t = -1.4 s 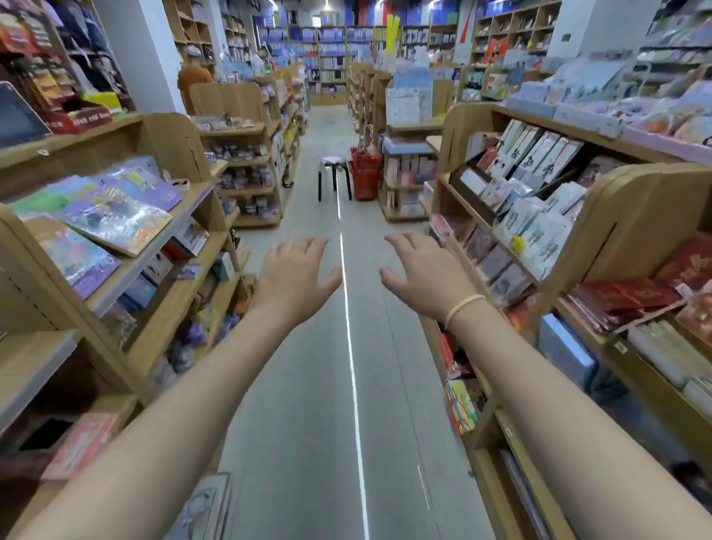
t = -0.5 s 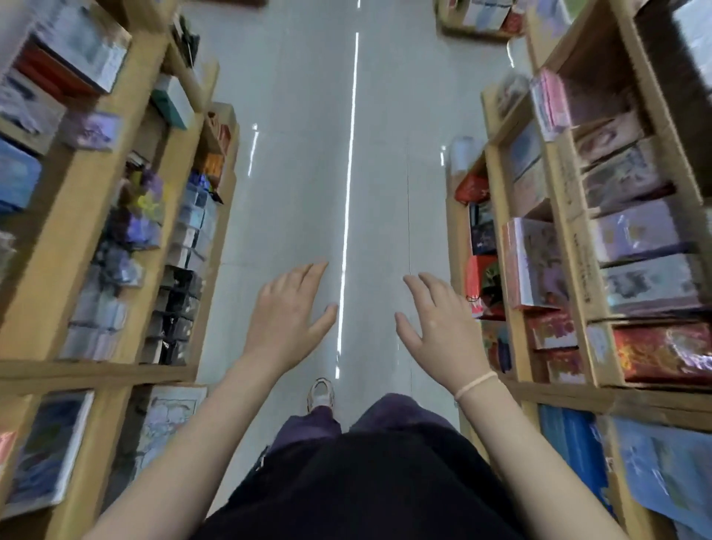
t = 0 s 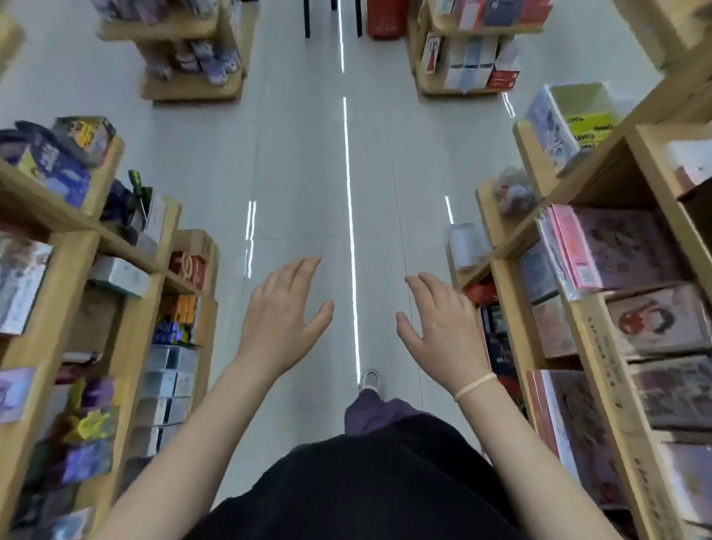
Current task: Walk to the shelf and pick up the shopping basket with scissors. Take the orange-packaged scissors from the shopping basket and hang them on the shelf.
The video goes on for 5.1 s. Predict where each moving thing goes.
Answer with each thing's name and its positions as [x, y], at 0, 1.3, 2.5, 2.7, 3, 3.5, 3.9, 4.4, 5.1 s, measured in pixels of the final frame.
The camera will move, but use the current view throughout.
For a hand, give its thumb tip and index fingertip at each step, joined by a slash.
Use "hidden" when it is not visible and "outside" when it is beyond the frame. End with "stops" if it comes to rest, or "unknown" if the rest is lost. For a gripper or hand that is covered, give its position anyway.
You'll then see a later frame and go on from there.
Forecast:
left hand: [329, 301]/[312, 262] outside outside outside outside outside outside outside outside
right hand: [403, 314]/[411, 284] outside outside outside outside outside outside outside outside

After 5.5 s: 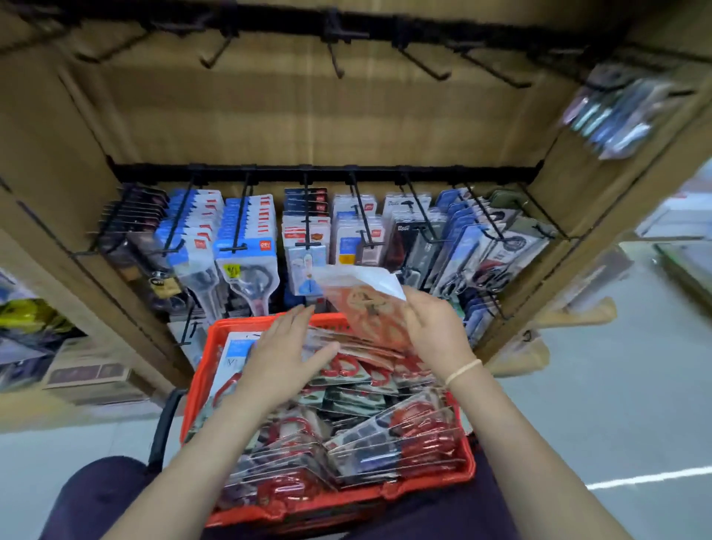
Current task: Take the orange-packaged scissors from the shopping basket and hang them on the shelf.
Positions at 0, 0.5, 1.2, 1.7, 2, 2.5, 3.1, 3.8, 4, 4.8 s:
orange-packaged scissors: [367, 308] [386, 334] [439, 238] [535, 205] [585, 213] [585, 237] [594, 191] [591, 158] [586, 157] [578, 132]
orange-packaged scissors: hidden hidden hidden hidden hidden hidden [491, 210] [495, 195] [497, 193] [448, 223]
left hand: [344, 340]/[314, 303] [398, 362]/[372, 322] [438, 263]/[412, 223] [476, 211]/[462, 207] [491, 217]/[476, 209] [546, 229]/[518, 207] [498, 201]/[487, 197] [504, 181]/[483, 175] [504, 178]/[486, 173] [450, 209]/[429, 205]
right hand: [403, 303]/[391, 287] [434, 249]/[410, 261] [435, 237]/[463, 215] [528, 209]/[530, 204] [578, 213]/[577, 216] [582, 210]/[559, 230] [630, 139]/[620, 159] [638, 96]/[632, 125] [632, 99]/[624, 123] [529, 182]/[583, 187]

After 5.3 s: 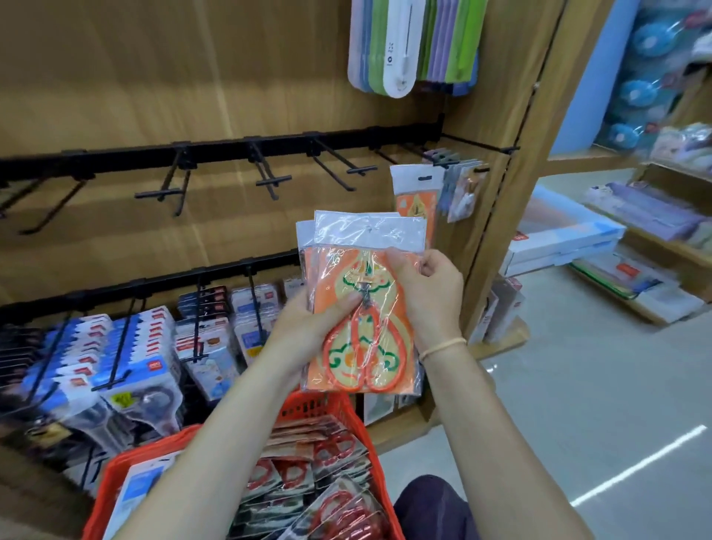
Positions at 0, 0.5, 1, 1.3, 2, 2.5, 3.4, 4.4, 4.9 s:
orange-packaged scissors: [367, 306] [419, 290] [414, 291] [409, 290] [430, 230] [432, 227] [428, 187] hidden hidden
orange-packaged scissors: hidden hidden hidden hidden [361, 278] [384, 276] [407, 275] [419, 236] [421, 220]
left hand: [361, 297]/[347, 283] [403, 278]/[387, 265] [389, 261]/[381, 268] [376, 257]/[373, 264] [332, 254]/[333, 279] [359, 252]/[362, 268] [358, 241]/[370, 257] [324, 253]/[326, 286] [325, 261]/[326, 280]
right hand: [383, 246]/[401, 274] [445, 237]/[456, 254] [446, 241]/[438, 245] [442, 241]/[439, 237] [455, 187]/[452, 197] [451, 186]/[452, 204] [421, 222]/[416, 231] [440, 185]/[435, 204] [420, 211]/[445, 207]

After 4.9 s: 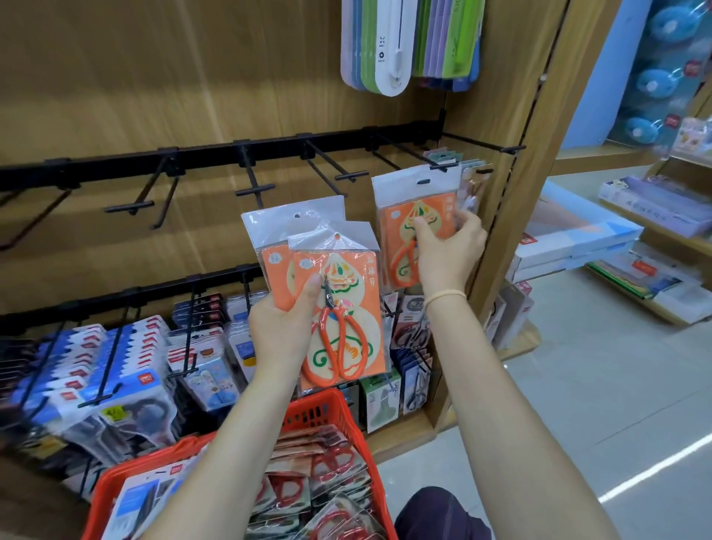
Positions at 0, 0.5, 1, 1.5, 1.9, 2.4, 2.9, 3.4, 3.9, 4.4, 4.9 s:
orange-packaged scissors: [417, 226] [423, 200] [423, 200] hidden hidden hidden hidden hidden hidden hidden hidden
orange-packaged scissors: [338, 306] [367, 308] [451, 273] [430, 238] [428, 232] [425, 187] hidden hidden hidden hidden hidden
orange-packaged scissors: hidden hidden [355, 286] [352, 281] [361, 279] [390, 277] [411, 247] [410, 246] [403, 231] [409, 220] [409, 220]
left hand: [315, 273]/[316, 292] [337, 270]/[338, 285] [359, 264]/[357, 273] [358, 262]/[359, 270] [363, 258]/[363, 265] [392, 255]/[392, 259] [402, 228]/[406, 239] [398, 226]/[401, 235] [397, 243]/[385, 190] [366, 281]/[357, 250] [247, 477]/[243, 458]
right hand: [417, 217]/[444, 211] [392, 245]/[395, 252] [472, 209]/[468, 217] [452, 184]/[444, 189] [443, 181]/[437, 192] [433, 203]/[419, 228] [442, 188]/[440, 195] [440, 187]/[436, 198] [413, 226]/[440, 190] [407, 268]/[420, 246] [274, 481]/[290, 439]

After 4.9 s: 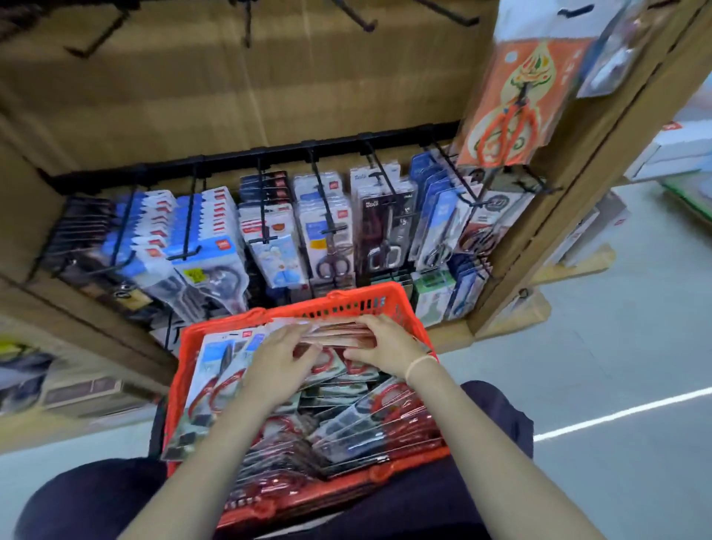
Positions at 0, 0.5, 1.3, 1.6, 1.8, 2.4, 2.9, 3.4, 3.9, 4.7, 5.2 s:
orange-packaged scissors: hidden hidden [302, 296] [306, 274] [298, 297] [292, 306] [271, 331] [427, 259] [529, 192] [560, 103] [558, 99]
orange-packaged scissors: hidden hidden hidden hidden hidden hidden hidden hidden [429, 177] [452, 156] [453, 159]
left hand: [322, 343]/[313, 329] [302, 360]/[290, 331] [313, 332]/[275, 291] [302, 337]/[295, 311] [297, 338]/[286, 316] [218, 337]/[224, 321] [264, 343]/[260, 321] [378, 204]/[385, 246] [437, 150]/[435, 173] [446, 128]/[447, 152] [448, 133]/[451, 154]
right hand: [344, 351]/[355, 320] [327, 332]/[325, 317] [337, 281]/[328, 288] [344, 268]/[332, 273] [336, 284]/[328, 284] [325, 320]/[325, 305] [295, 333]/[304, 328] [441, 176]/[446, 160] [553, 123]/[556, 118] [597, 18]/[592, 39] [607, 4]/[597, 36]

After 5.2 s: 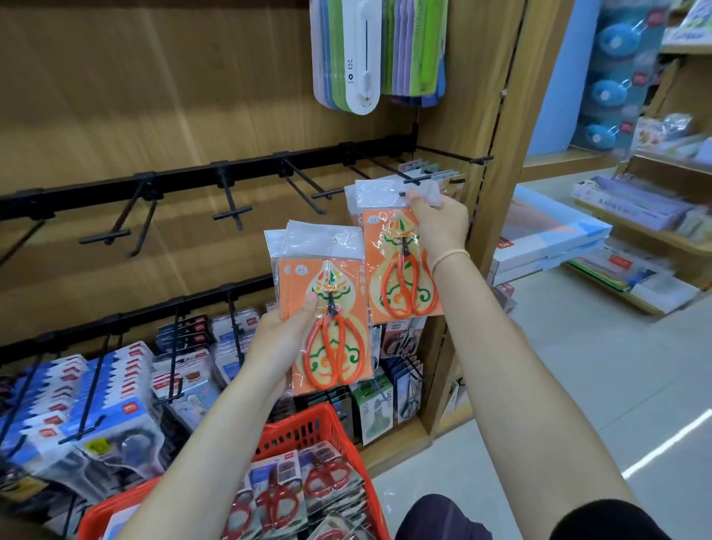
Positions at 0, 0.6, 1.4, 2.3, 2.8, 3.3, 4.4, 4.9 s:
orange-packaged scissors: [400, 252] [385, 234] [390, 214] hidden hidden hidden hidden hidden
orange-packaged scissors: [327, 308] [298, 327] [382, 317] [405, 249] [406, 229] [395, 202] hidden hidden
orange-packaged scissors: hidden hidden [312, 318] [344, 300] [356, 292] [382, 297] [400, 247] [395, 195]
orange-packaged scissors: hidden hidden hidden hidden hidden [324, 285] [337, 301] [378, 280]
left hand: [317, 291]/[327, 303] [283, 309]/[294, 318] [322, 288]/[333, 309] [332, 275]/[339, 290] [345, 271]/[345, 277] [338, 265]/[349, 287] [323, 276]/[333, 300] [365, 253]/[370, 272]
right hand: [414, 190]/[412, 211] [356, 246]/[370, 255] [408, 256]/[406, 276] [435, 197]/[430, 214] [433, 213]/[429, 226] [397, 253]/[393, 263] [416, 205]/[420, 227] [402, 220]/[401, 250]

